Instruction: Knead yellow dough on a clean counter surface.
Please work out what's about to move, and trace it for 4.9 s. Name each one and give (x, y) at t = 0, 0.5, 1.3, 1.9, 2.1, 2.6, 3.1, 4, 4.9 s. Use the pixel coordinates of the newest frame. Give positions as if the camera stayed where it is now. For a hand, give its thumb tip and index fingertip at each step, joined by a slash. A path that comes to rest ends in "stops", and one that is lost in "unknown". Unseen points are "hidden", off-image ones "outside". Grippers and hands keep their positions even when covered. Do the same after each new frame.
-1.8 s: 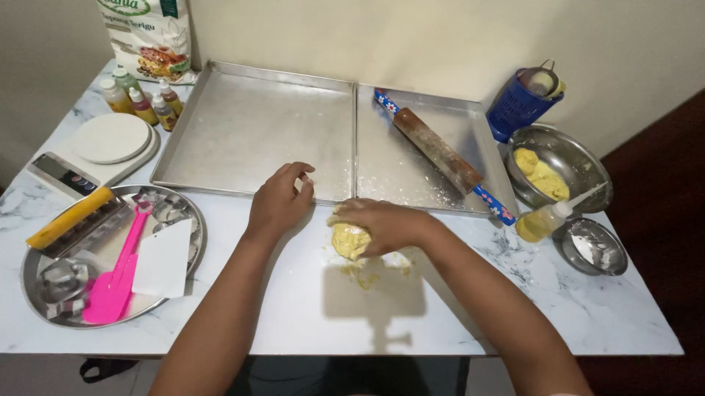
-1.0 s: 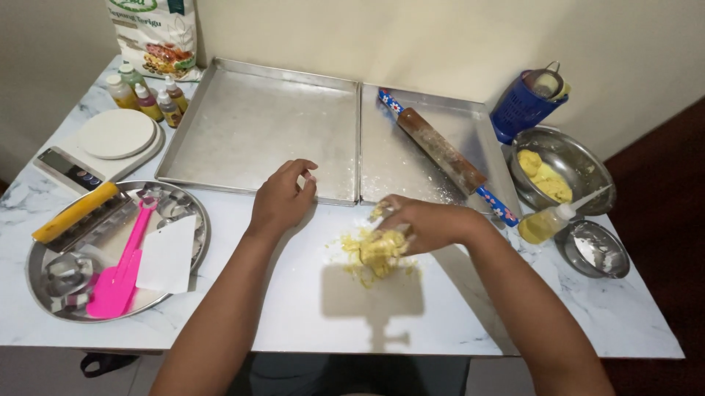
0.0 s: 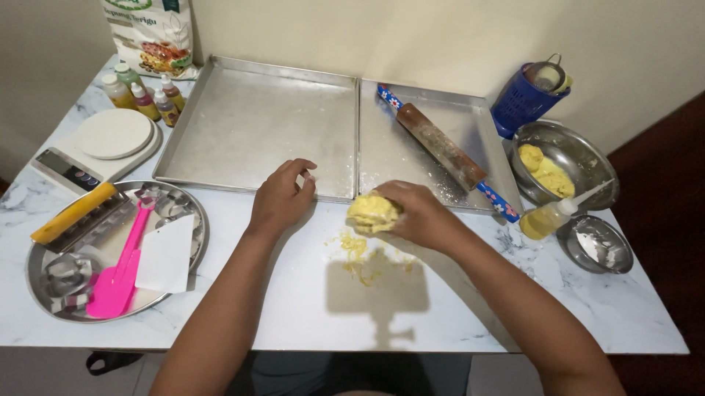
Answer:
lump of yellow dough: (372, 213) (360, 233) (346, 248) (356, 248) (353, 247) (351, 251) (345, 251) (331, 259) (364, 252)
right hand: (372, 231)/(367, 202) (375, 245)/(349, 208) (363, 239)/(349, 224) (383, 245)/(351, 218) (377, 244)/(342, 229) (366, 237)/(341, 229) (356, 229)/(333, 229) (348, 266)/(312, 245) (380, 270)/(353, 244)

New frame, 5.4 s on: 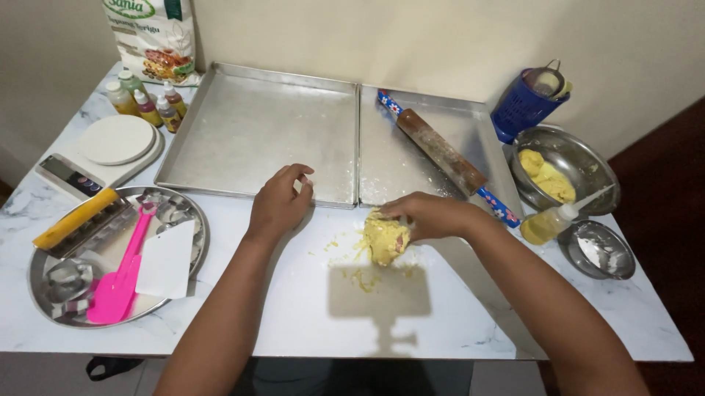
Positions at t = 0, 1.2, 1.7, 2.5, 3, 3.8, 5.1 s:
lump of yellow dough: (386, 239) (380, 242) (380, 243) (370, 246) (375, 247) (375, 251) (392, 254)
left hand: (310, 184)/(312, 174) (310, 183)/(312, 172) (310, 184)/(312, 172) (333, 203)/(335, 192) (349, 224)/(349, 217) (347, 212)/(344, 209) (337, 209)/(335, 211)
right hand: (400, 246)/(375, 218) (397, 238)/(361, 221) (397, 239)/(367, 231) (388, 257)/(377, 235) (395, 242)/(372, 219) (398, 243)/(380, 236) (415, 264)/(389, 238)

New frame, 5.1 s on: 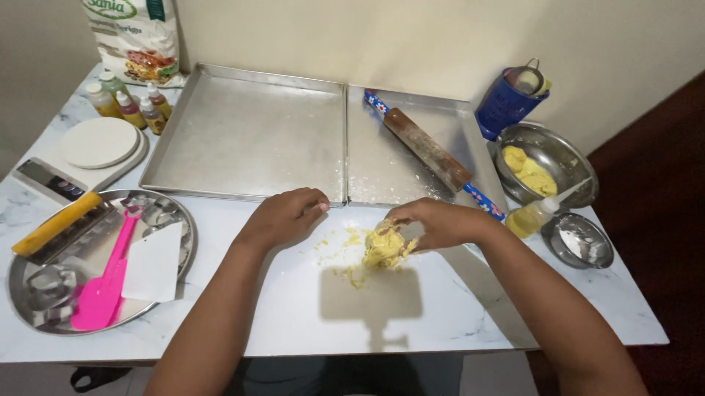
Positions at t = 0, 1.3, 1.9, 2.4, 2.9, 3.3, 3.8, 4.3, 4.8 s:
right hand: (406, 258)/(380, 233) (402, 229)/(399, 211) (396, 242)/(390, 230) (399, 259)/(374, 231) (390, 256)/(357, 219) (398, 242)/(373, 211) (393, 245)/(363, 204) (405, 234)/(392, 185) (374, 265)/(352, 227)

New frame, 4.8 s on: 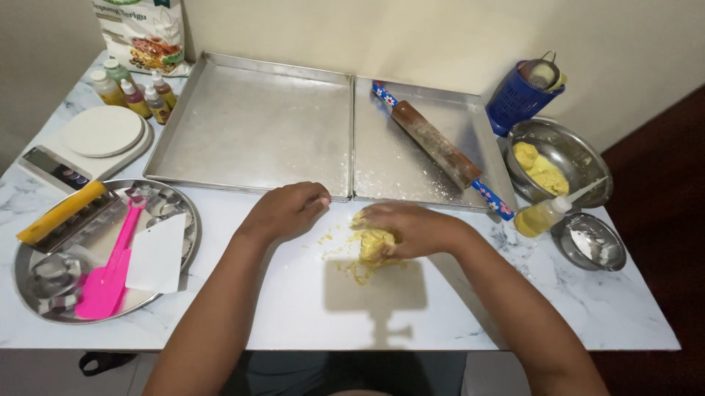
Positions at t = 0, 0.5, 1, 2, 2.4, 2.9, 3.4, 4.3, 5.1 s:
lump of yellow dough: (377, 244) (374, 252) (394, 253) (405, 236) (406, 255) (375, 220) (368, 236) (405, 241) (405, 241)
left hand: (328, 201)/(325, 203) (327, 201)/(326, 201) (326, 200)/(324, 200) (328, 203)/(325, 203) (327, 200)/(326, 202) (326, 201)/(325, 201) (326, 201)/(323, 202) (352, 210)/(349, 204) (375, 206)/(370, 201)
right hand: (378, 263)/(356, 223) (376, 276)/(350, 241) (409, 273)/(382, 254) (412, 262)/(386, 215) (417, 282)/(396, 243) (377, 223)/(379, 204) (373, 230)/(366, 208) (564, 246)/(551, 228) (595, 230)/(584, 213)

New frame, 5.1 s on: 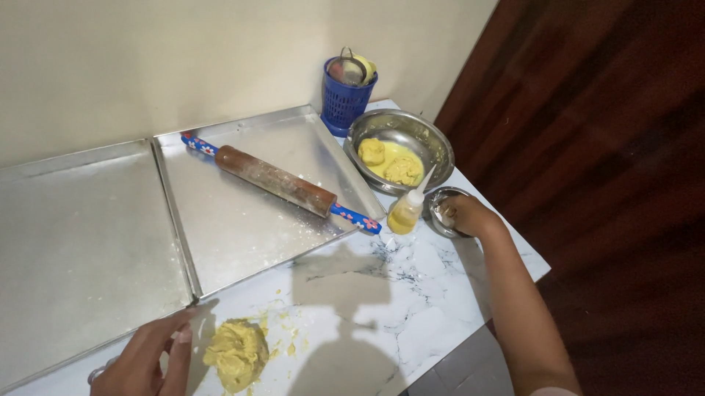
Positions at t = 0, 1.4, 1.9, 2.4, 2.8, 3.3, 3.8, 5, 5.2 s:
left hand: (190, 326)/(189, 315) (204, 321)/(209, 301) (235, 335)/(240, 320) (238, 332)/(246, 314) (242, 334)/(248, 314) (246, 338)/(251, 316) (233, 344)/(240, 318) (122, 314)/(125, 293) (111, 316)/(115, 293)
right hand: (455, 220)/(443, 205) (445, 225)/(437, 214) (440, 228)/(435, 219) (447, 217)/(441, 207) (450, 219)/(444, 207) (442, 217)/(440, 206) (449, 210)/(449, 202) (236, 345)/(218, 339) (237, 357)/(207, 362)

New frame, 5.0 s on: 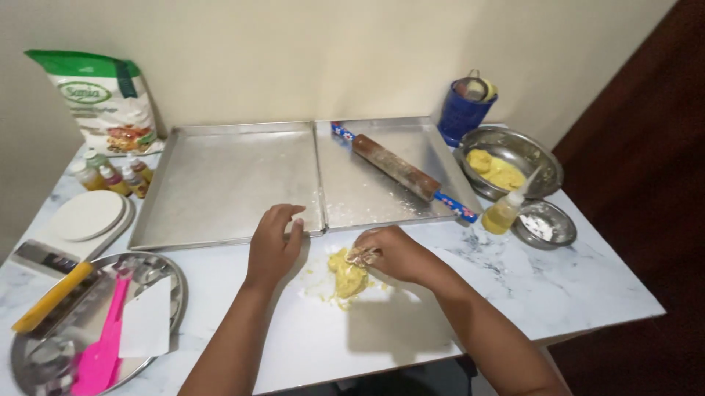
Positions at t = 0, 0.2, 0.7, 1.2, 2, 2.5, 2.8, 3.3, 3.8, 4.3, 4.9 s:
lump of yellow dough: (348, 273) (348, 273) (350, 281) (351, 287) (352, 239) (345, 266) (349, 266) (343, 270) (349, 269) (349, 271) (339, 274)
right hand: (360, 264)/(349, 256) (361, 270)/(341, 268) (363, 290)/(332, 267) (366, 303)/(338, 264) (345, 253)/(356, 216) (360, 271)/(335, 244) (363, 268)/(337, 250) (355, 262)/(347, 257) (363, 284)/(351, 255) (364, 279)/(344, 256) (360, 263)/(344, 261)

